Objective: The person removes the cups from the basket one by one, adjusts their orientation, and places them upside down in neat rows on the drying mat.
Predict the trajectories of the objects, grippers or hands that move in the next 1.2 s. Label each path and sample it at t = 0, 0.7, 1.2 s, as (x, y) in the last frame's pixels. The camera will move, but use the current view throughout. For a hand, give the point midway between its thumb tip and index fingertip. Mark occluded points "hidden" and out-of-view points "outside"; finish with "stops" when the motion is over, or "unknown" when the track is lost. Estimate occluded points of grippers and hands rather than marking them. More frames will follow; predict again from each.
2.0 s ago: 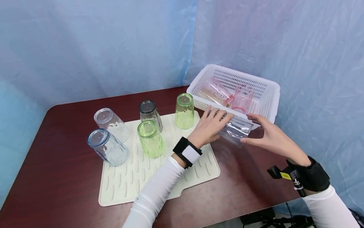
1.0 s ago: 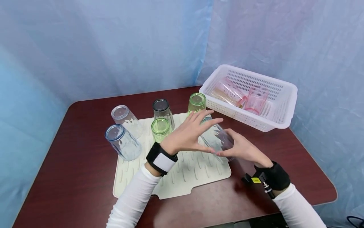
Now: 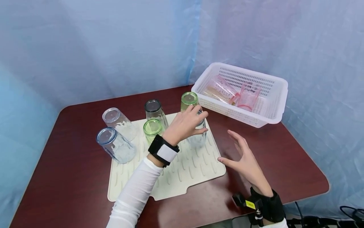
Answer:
right hand: (225, 144) (233, 145) unknown

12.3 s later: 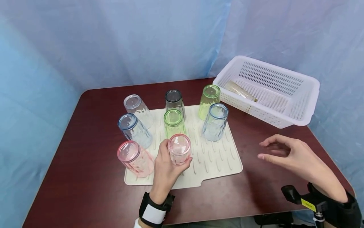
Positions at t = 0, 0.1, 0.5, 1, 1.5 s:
left hand: (182, 149) (180, 150) (178, 150) (178, 145) (243, 145)
right hand: (261, 151) (260, 152) (259, 155) (263, 143) (257, 95)

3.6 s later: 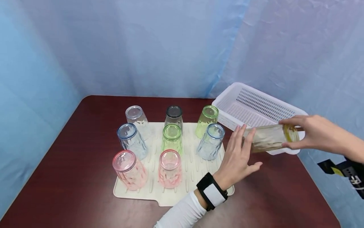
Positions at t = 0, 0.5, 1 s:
clear amber cup: (271, 137) (268, 159) (252, 164)
left hand: (258, 146) (262, 160) (248, 166)
right hand: (282, 135) (269, 157) (253, 163)

